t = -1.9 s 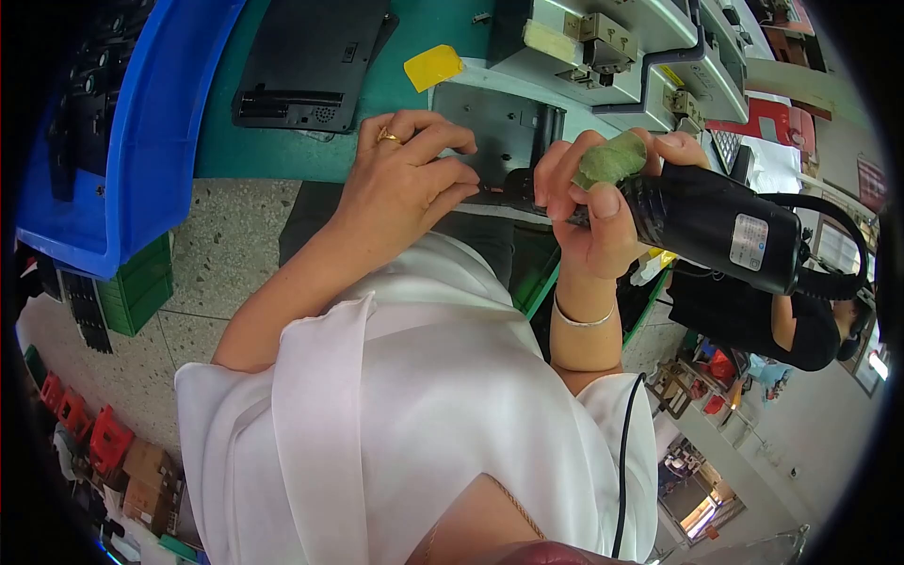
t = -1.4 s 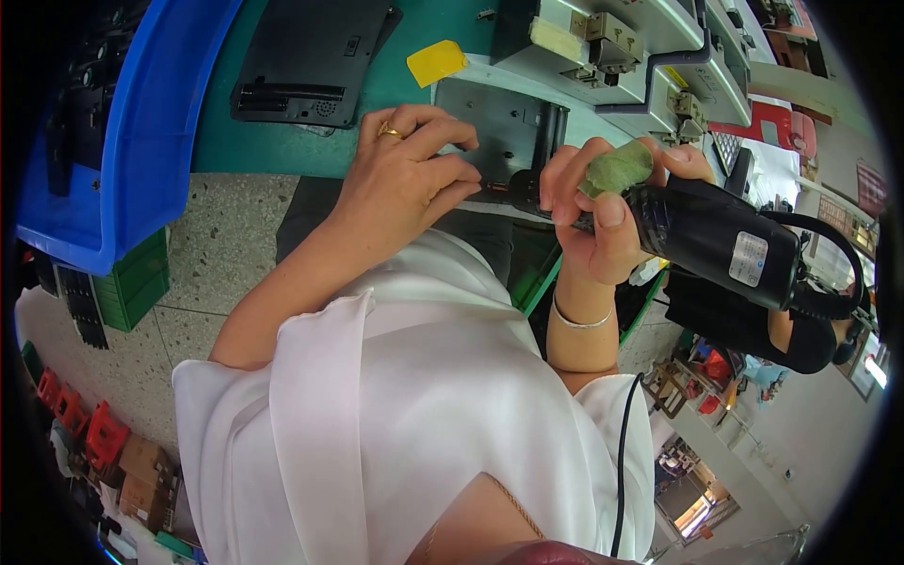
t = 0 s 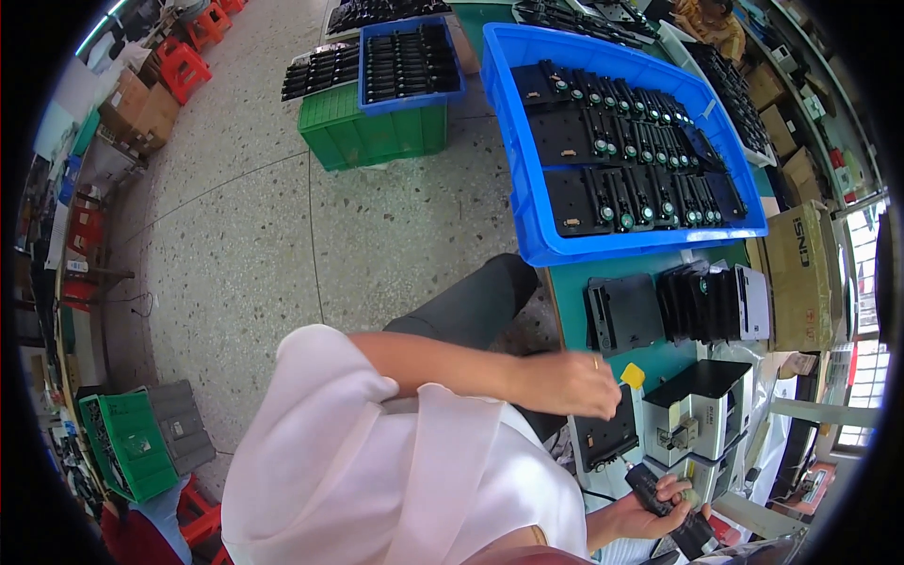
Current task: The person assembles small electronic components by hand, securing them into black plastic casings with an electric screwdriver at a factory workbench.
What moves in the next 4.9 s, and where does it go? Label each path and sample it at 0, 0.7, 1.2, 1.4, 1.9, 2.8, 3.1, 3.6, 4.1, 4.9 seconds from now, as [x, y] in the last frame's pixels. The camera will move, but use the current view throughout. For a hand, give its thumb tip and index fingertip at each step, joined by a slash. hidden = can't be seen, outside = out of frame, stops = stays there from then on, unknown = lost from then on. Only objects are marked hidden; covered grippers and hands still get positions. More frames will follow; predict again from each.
black electric screwdriver: [672, 514] [672, 515] [679, 506] [698, 500] [673, 498] [668, 504] [673, 504] [670, 513] [662, 529] outside
left hand: [601, 418]/[606, 414] outside [425, 52]/[427, 26] [373, 244]/[376, 213] [383, 314]/[376, 287] [395, 288]/[399, 272] [410, 108]/[401, 80] outside [568, 59]/[587, 28] [635, 345]/[658, 334]
right hand: [689, 503]/[710, 500] [698, 514]/[709, 511] [708, 503]/[715, 499] [725, 486]/[724, 484] [705, 497]/[721, 494] [691, 498]/[705, 499] [697, 497]/[711, 496] [695, 506]/[704, 509] [684, 521]/[701, 517] outside

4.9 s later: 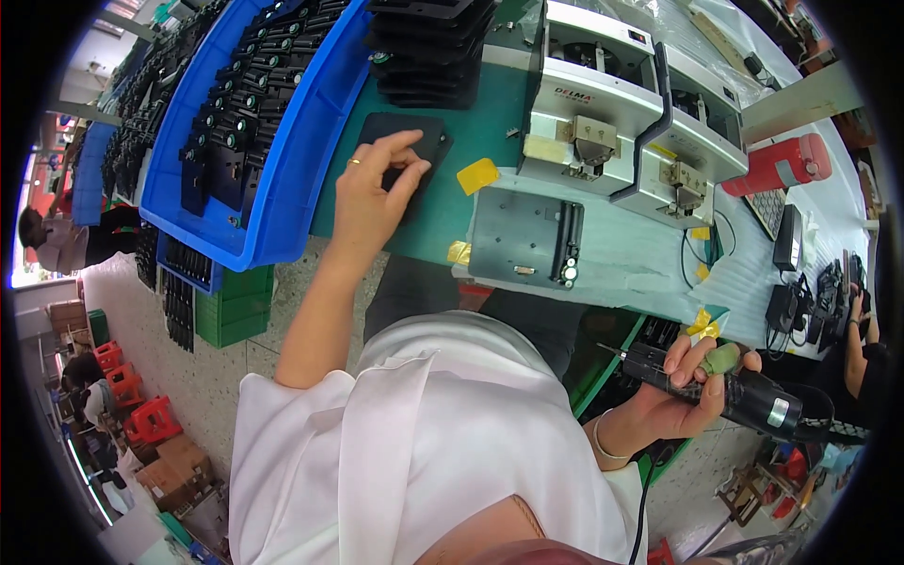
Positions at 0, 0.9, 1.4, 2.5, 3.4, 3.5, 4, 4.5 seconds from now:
black electric screwdriver: [718, 387] [745, 345] [721, 375] [748, 486] [717, 319] [716, 326] [704, 313] [706, 304]
black plastic casing: [525, 237] [525, 237] [525, 237] [525, 237] [525, 237] [525, 237] [524, 242] [455, 233]
left hand: [420, 167]/[415, 134] [498, 178]/[506, 161] [589, 226]/[595, 218] [351, 313]/[356, 289] [370, 340]/[367, 321] [435, 325]/[435, 279] [493, 289]/[530, 208] [448, 311]/[447, 209]
right hand: [716, 378]/[751, 350] [737, 329]/[765, 299] [710, 360]/[744, 335] [759, 523]/[789, 510] [693, 307]/[734, 273] [688, 309]/[733, 283] [680, 293]/[715, 271] [686, 284]/[719, 261]

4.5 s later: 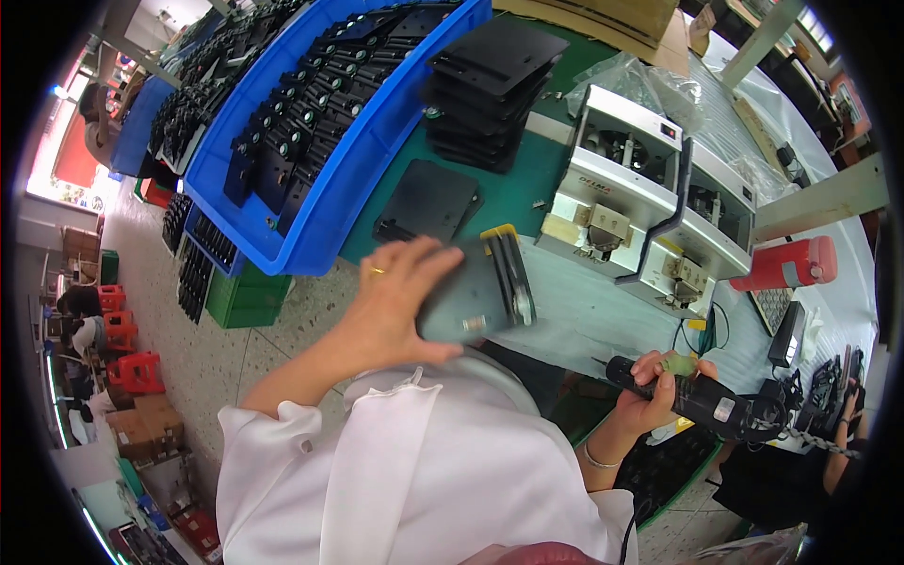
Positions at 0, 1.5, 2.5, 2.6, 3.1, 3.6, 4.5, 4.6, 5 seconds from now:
black electric screwdriver: [682, 394] [678, 410] [686, 394] [685, 383] [685, 383] [690, 382] [706, 388] [700, 385] [697, 374]
black plastic casing: [469, 291] [417, 224] [447, 217] [441, 218] [441, 218] [426, 219] stops
left hand: [448, 357]/[466, 269] [392, 197]/[454, 222] [466, 232]/[447, 157] [464, 233]/[445, 157] [456, 243]/[451, 162] [459, 246]/[435, 171] [278, 201]/[241, 158] [268, 186]/[234, 152] [302, 90]/[291, 65]
right hand: [667, 373]/[704, 355] [667, 392]/[706, 376] [678, 373]/[712, 352] [678, 368]/[712, 347] [674, 364]/[711, 345] [681, 360]/[716, 339] [704, 364]/[737, 345] [700, 363]/[735, 341] [686, 344]/[721, 327]

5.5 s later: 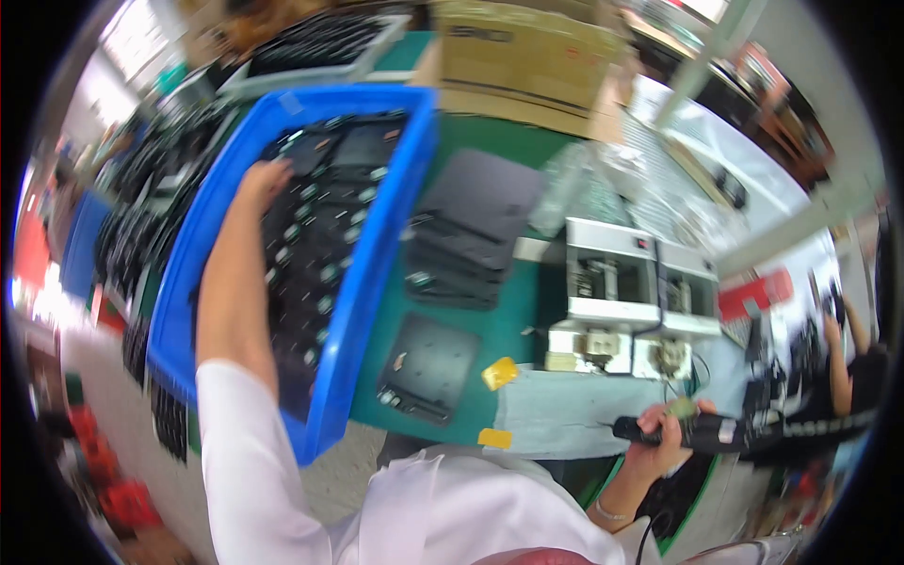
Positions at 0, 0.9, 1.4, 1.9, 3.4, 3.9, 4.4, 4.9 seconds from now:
black electric screwdriver: [686, 432] [695, 451] [706, 453] [709, 461] [699, 398] [689, 385] [673, 352] [671, 434]
black plastic casing: hidden [259, 137] [337, 303] [529, 437] [529, 412] stops
left hand: [292, 165]/[284, 178] [232, 158]/[227, 166] [265, 320]/[260, 346] [478, 440]/[468, 457] [565, 445]/[568, 434] [563, 444]/[569, 433] [552, 454]/[566, 438] [538, 448]/[569, 439]
right hand: [669, 417]/[701, 396] [671, 437]/[703, 416] [701, 450]/[735, 413] [704, 455]/[735, 427] [690, 381]/[733, 343] [669, 366]/[717, 332] [655, 347]/[692, 305] [648, 428]/[684, 385]

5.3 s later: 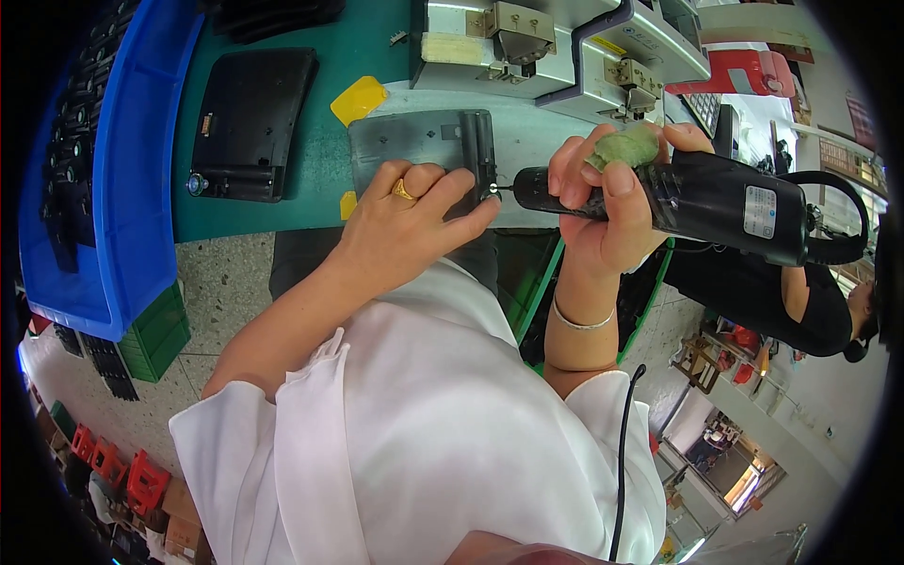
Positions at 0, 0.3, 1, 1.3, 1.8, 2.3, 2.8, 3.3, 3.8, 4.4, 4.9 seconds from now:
black electric screwdriver: [670, 198] [662, 202] [670, 223] [746, 189] [732, 108] [725, 44] [714, 204] [668, 234] [651, 245] [695, 199] [792, 220]
left hand: [455, 227]/[488, 210] [457, 227]/[489, 211] [474, 236]/[501, 215] [456, 224]/[484, 201] [458, 232]/[482, 214] [453, 226]/[490, 207] [464, 223]/[483, 190] unknown
right hand: [618, 165]/[676, 121] [603, 169]/[668, 132] [631, 201]/[679, 166] [727, 158]/[735, 140] [686, 43]/[741, 46] outside [665, 172]/[719, 122] [613, 210]/[676, 161] [574, 203]/[644, 182] [648, 160]/[703, 114] [782, 144]/[827, 168]

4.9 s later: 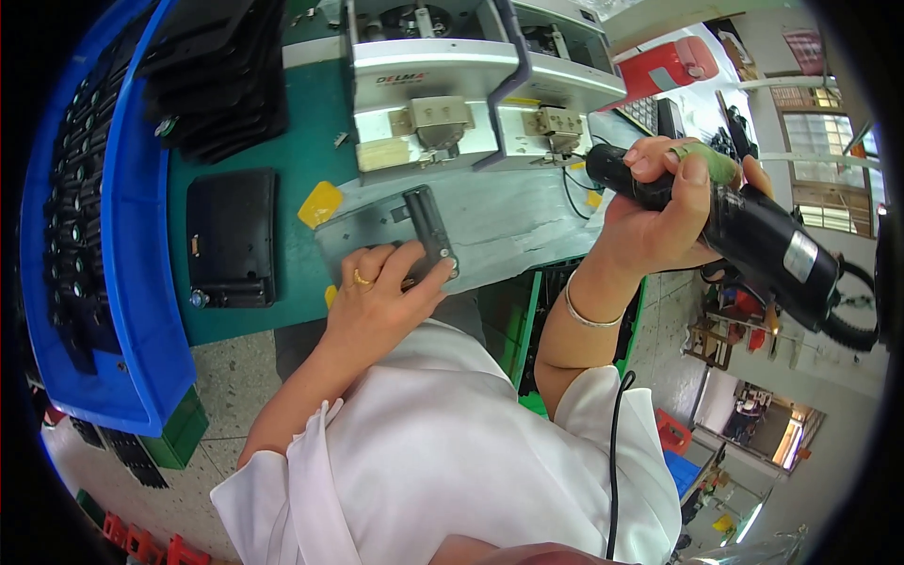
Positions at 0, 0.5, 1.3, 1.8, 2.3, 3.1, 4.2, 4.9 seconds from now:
black electric screwdriver: [720, 219] [701, 190] [698, 184] [697, 189] [693, 148] [548, 269] [508, 298] [705, 206]
left hand: [433, 298]/[446, 270] [428, 298]/[442, 271] [426, 296]/[442, 269] [431, 299]/[441, 266] [410, 309]/[418, 277] [392, 308]/[403, 286] [396, 304]/[403, 288] [393, 299]/[395, 285]
right hand: [693, 153]/[752, 151] [677, 148]/[723, 141] [659, 142]/[709, 130] [661, 141]/[712, 134] [650, 117]/[689, 87] [466, 270]/[518, 206] [422, 278]/[476, 241] [694, 170]/[734, 162]

